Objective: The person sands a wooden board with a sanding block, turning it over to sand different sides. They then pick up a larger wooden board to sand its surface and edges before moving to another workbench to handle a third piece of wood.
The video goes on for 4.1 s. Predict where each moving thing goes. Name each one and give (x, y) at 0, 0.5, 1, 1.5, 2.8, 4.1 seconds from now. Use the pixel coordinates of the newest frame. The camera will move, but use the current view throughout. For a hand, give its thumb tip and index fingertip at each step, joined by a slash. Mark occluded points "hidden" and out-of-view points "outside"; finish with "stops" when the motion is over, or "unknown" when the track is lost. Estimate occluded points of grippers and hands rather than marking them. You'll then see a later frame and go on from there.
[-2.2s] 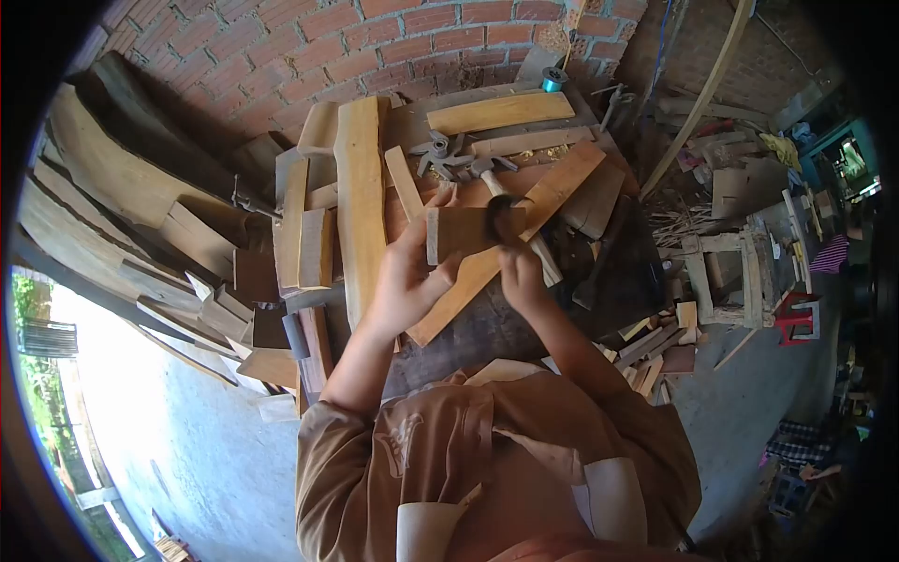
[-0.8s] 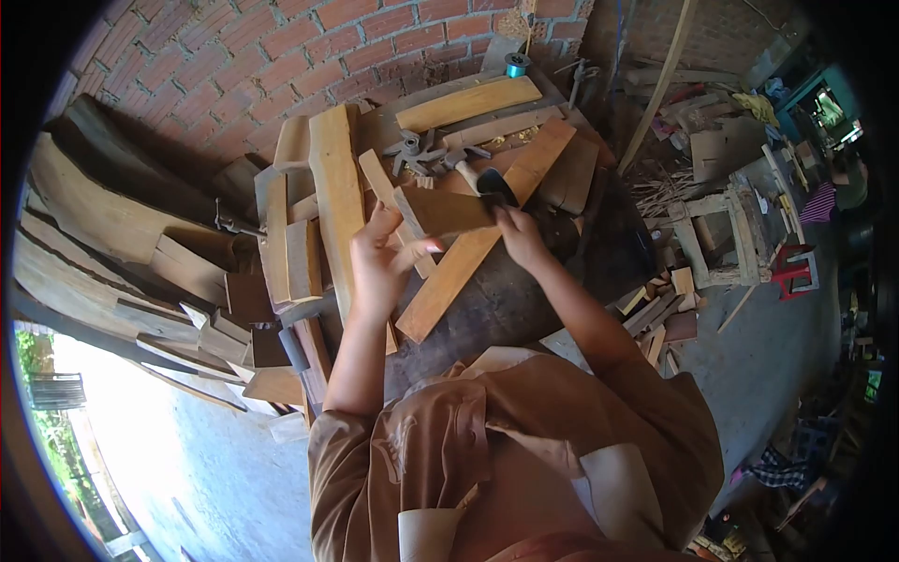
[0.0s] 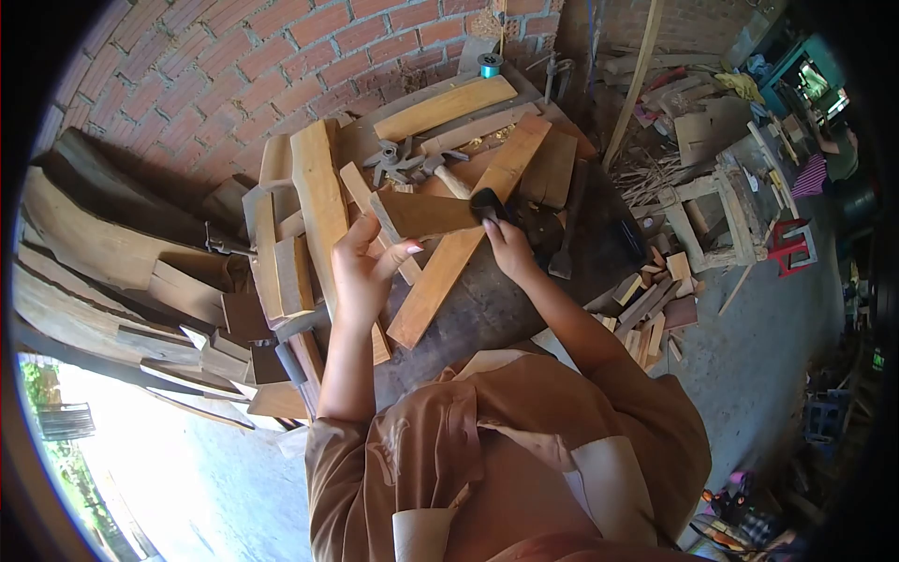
short thin brown wooden board: (426, 215) (410, 228) (410, 250) (412, 245) (403, 240) (405, 254)
curled dark sandpaper: (487, 207) (496, 193) (433, 220) (435, 208) (445, 243) (468, 198)
left hand: (426, 247)/(401, 212) (370, 237)/(364, 230) (388, 268)/(378, 253) (400, 262)/(382, 246) (378, 263)/(359, 253) (392, 281)/(383, 262)
right hand: (482, 222)/(487, 230) (493, 208)/(493, 213) (450, 246)/(438, 232) (453, 233)/(446, 226) (457, 269)/(446, 255) (478, 226)/(477, 224)

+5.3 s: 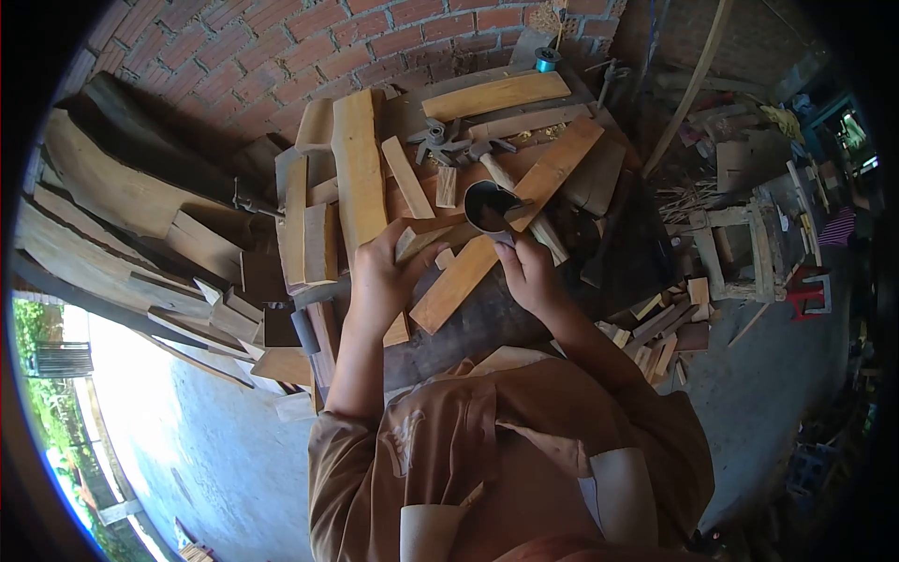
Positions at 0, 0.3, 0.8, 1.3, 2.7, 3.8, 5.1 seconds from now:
short thin brown wooden board: (447, 232) (464, 239) (459, 239) (451, 237) (432, 237) (427, 246) (414, 246)
curled dark sandpaper: (490, 209) (511, 193) (468, 200) (434, 211) (523, 214) (465, 203) (453, 201)
left hand: (442, 248)/(424, 227) (447, 262)/(437, 240) (443, 253)/(430, 236) (436, 252)/(427, 234) (338, 222)/(372, 211) (344, 237)/(387, 232) (350, 229)/(399, 229)
right hand: (505, 235)/(499, 228) (517, 225)/(511, 215) (484, 239)/(472, 214) (457, 251)/(446, 231) (518, 239)/(517, 218) (472, 234)/(464, 222) (461, 241)/(451, 223)

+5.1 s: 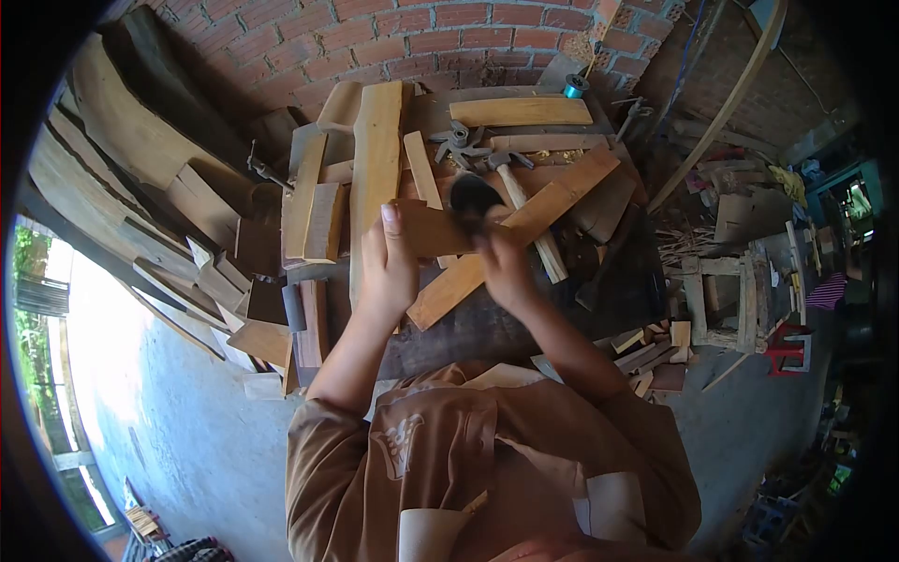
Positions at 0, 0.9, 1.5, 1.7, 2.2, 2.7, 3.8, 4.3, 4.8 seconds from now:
short thin brown wooden board: (438, 232) (459, 231) (456, 252) (435, 266) (436, 271) (449, 251) (449, 271) (467, 254) (472, 243)
curled dark sandpaper: (475, 200) (460, 189) (552, 225) (568, 243) (534, 214) (523, 208) (459, 246) (494, 205) (521, 188)
left hand: (382, 202)/(424, 214) (420, 177)/(448, 208) (373, 237)/(404, 230) (350, 266)/(381, 264) (390, 298)/(392, 286) (410, 284)/(401, 265) (440, 290)/(443, 261) (451, 282)/(450, 253) (446, 276)/(442, 247)
right hand: (476, 240)/(469, 221) (470, 231)/(462, 202) (552, 243)/(551, 240) (565, 259)/(564, 257) (527, 232)/(528, 228) (526, 223)/(529, 230) (485, 266)/(485, 267) (512, 233)/(510, 232) (523, 215)/(524, 225)

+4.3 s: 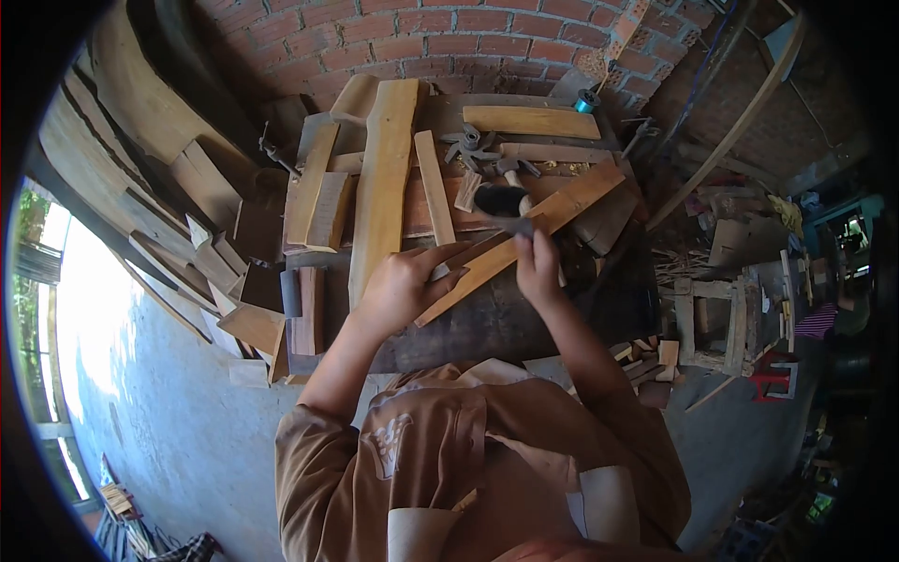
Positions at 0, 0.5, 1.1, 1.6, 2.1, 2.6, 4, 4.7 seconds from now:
short thin brown wooden board: (478, 250) (482, 240) (471, 245) (483, 239) (491, 223) (477, 215) (507, 248) (555, 235)
curled dark sandpaper: (504, 207) (529, 193) (490, 230) (510, 202) (553, 200) (553, 206) (499, 234) (556, 229)
left hand: (459, 276)/(461, 248) (455, 270)/(452, 241) (461, 264)/(460, 236) (459, 263)/(461, 235) (446, 250)/(449, 225) (446, 218)/(425, 189) (481, 258)/(472, 252) (521, 242)/(510, 241)
right hand: (519, 235)/(517, 234) (530, 220)/(530, 230) (512, 246)/(510, 248) (523, 228)/(527, 231) (551, 220)/(550, 219) (554, 224)/(556, 229) (514, 262)/(512, 244) (550, 248)/(551, 252)

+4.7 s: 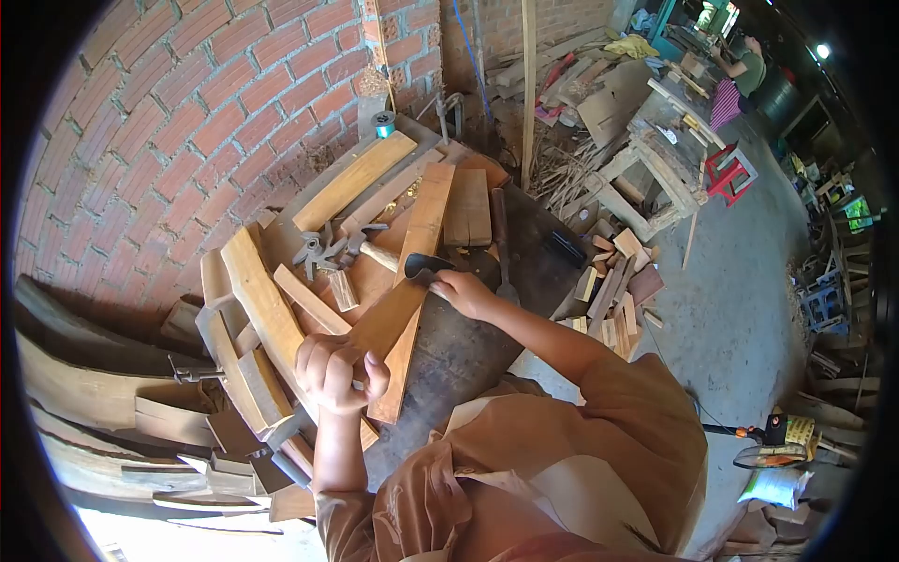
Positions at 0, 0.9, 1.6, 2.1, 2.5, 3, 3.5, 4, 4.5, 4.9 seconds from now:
short thin brown wooden board: (389, 318) (378, 327) (361, 330) (353, 340) (355, 343) (367, 348) (368, 341) (370, 333) (347, 333) (339, 325)
curled dark sandpaper: (426, 267) (400, 282) (374, 289) (363, 309) (370, 312) (363, 322) (379, 281) (412, 272) (419, 273) (408, 243)
left hand: (367, 350)/(358, 356) (355, 358)/(344, 360) (347, 346)/(338, 348) (347, 351)/(338, 351) (339, 359)/(333, 359) (350, 363)/(343, 363) (352, 368)/(344, 361) (342, 367)/(325, 354) (273, 360)/(261, 341) (295, 362)/(294, 345)
right hand: (433, 287)/(438, 287) (418, 300)/(424, 299) (398, 310)/(400, 307) (399, 329)/(386, 320) (397, 334)/(397, 328) (397, 340)/(378, 327) (400, 295)/(407, 293) (428, 290)/(431, 283) (433, 290)/(439, 286) (408, 275)/(400, 252)

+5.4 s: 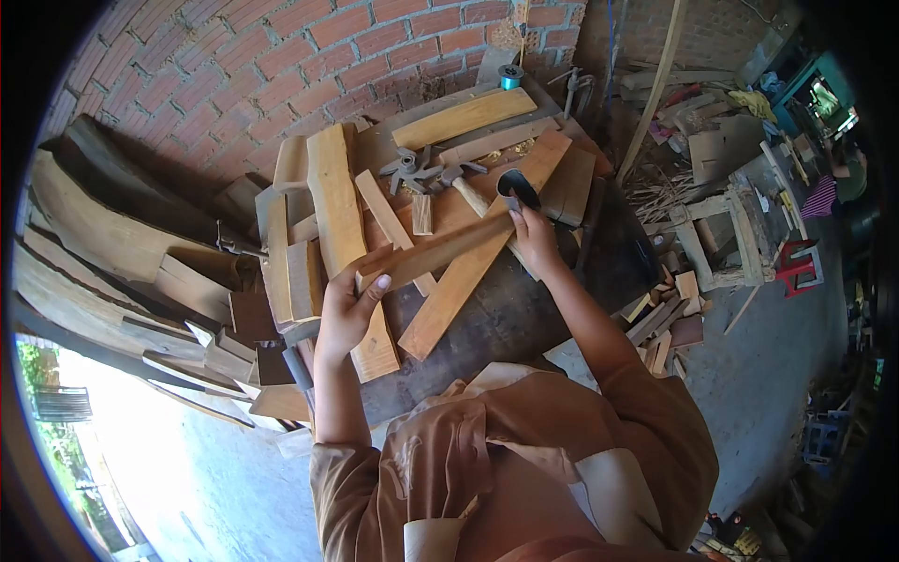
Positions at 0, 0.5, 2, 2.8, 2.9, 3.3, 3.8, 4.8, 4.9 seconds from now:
short thin brown wooden board: (438, 250) (436, 260) (465, 248) (457, 240) (468, 237) (459, 239) (451, 242) (440, 277) (445, 276)
curled dark sandpaper: (517, 191) (448, 225) (490, 216) (470, 209) (491, 201) (481, 215) (517, 200) (552, 229) (543, 220)
left hand: (387, 277)/(386, 251) (416, 271)/(405, 256) (456, 264)/(441, 246) (468, 243)/(449, 230) (457, 244)/(440, 232) (443, 251)/(420, 245) (412, 256)/(390, 248) (381, 318)/(386, 315) (389, 319)/(388, 316)
right hand: (513, 214)/(511, 193) (466, 250)/(454, 233) (501, 246)/(490, 226) (492, 247)/(481, 241) (502, 230)/(497, 228) (490, 252)/(484, 246) (517, 218)/(518, 228) (552, 235)/(550, 240) (540, 229)/(543, 237)

